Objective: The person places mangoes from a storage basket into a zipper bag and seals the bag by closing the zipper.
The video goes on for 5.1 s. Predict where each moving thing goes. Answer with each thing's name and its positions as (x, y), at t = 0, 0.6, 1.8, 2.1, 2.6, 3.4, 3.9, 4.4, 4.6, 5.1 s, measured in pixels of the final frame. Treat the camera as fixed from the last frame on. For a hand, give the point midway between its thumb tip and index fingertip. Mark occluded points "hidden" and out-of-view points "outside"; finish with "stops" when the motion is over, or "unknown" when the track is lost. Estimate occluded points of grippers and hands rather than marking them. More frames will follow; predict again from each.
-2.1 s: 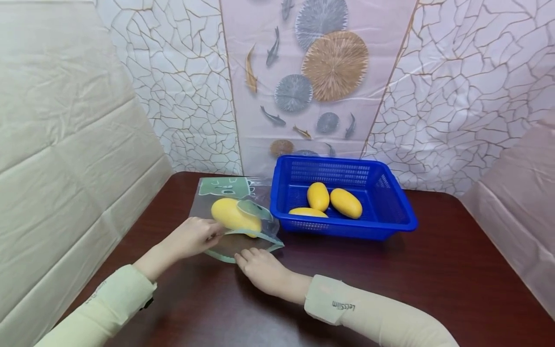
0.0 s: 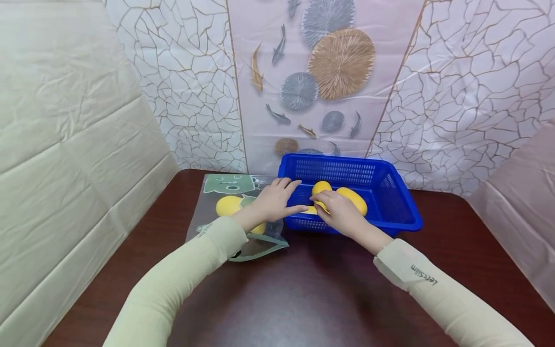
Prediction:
right hand: (317, 203) (334, 194) (349, 185) (350, 186) (353, 197) (350, 200) (352, 200) (356, 194) stops

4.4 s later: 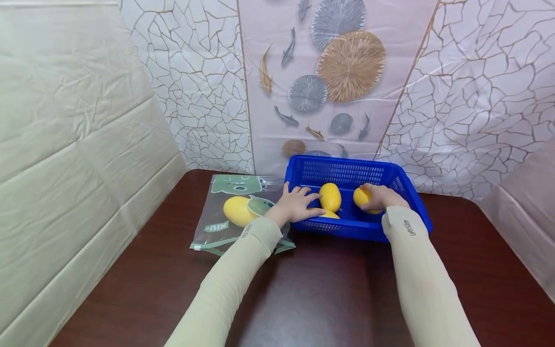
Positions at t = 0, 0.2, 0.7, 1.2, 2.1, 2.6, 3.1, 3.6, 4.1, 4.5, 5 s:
yellow mango: (369, 200) (368, 198) (369, 199) (370, 198) (364, 193) (361, 194) (361, 194) (355, 193) (351, 198) (351, 201) (351, 206)
left hand: (327, 202) (326, 202) (324, 206) (325, 207) (324, 207) (323, 206) (322, 203) (318, 202) (313, 205) (309, 203) (305, 208)
right hand: (364, 196) (365, 195) (368, 195) (371, 195) (365, 192) (365, 193) (368, 194) (362, 195) (361, 199) (360, 202) (359, 208)

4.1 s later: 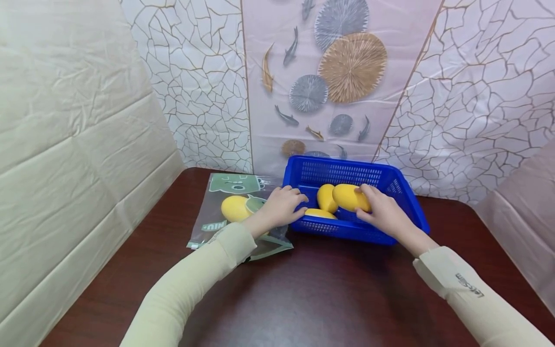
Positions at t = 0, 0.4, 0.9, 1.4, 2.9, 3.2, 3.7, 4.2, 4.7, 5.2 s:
yellow mango: (351, 199) (351, 202) (350, 207) (346, 216) (317, 243) (310, 249) (303, 256) (296, 259) (283, 265) (274, 267)
left hand: (313, 205) (308, 203) (305, 209) (294, 217) (252, 227) (246, 233) (240, 238) (232, 241) stops
right hand: (360, 200) (359, 203) (359, 209) (354, 220) (328, 249) (320, 256) (313, 262) (307, 265) (292, 271) (282, 273)

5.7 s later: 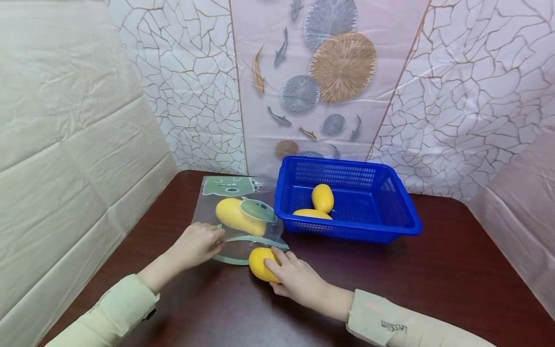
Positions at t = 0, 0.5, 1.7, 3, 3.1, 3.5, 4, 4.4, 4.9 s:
yellow mango: (267, 265) (263, 266) (248, 262) (242, 243) (243, 242) (243, 235) (242, 222) stops
right hand: (273, 271) (271, 272) (254, 272) (247, 257) (248, 255) (247, 248) (245, 236) (246, 238) (244, 246)

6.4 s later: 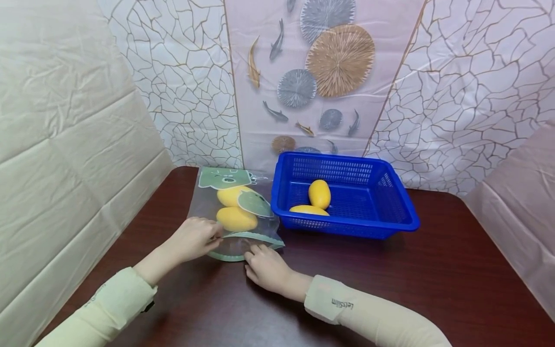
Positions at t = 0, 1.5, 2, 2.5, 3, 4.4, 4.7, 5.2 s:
left hand: (225, 238) (227, 238) (239, 231) (262, 217) (292, 202) (316, 187) (311, 181) (305, 196)
right hand: (254, 262) (288, 249) (304, 243) (315, 229) (322, 220) (336, 197) (329, 203) (322, 207)

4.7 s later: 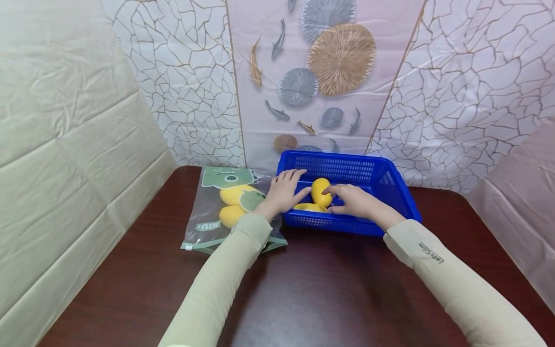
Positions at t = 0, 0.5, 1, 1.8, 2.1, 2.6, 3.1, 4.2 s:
yellow mango: (312, 210) (312, 210) (312, 210) (308, 208) (309, 208) (312, 208) (315, 206) (322, 204)
left hand: (313, 180) (307, 194) stops
right hand: (331, 201) (324, 205) (321, 207) (315, 207) (315, 208) (316, 207) (320, 205) (327, 203)

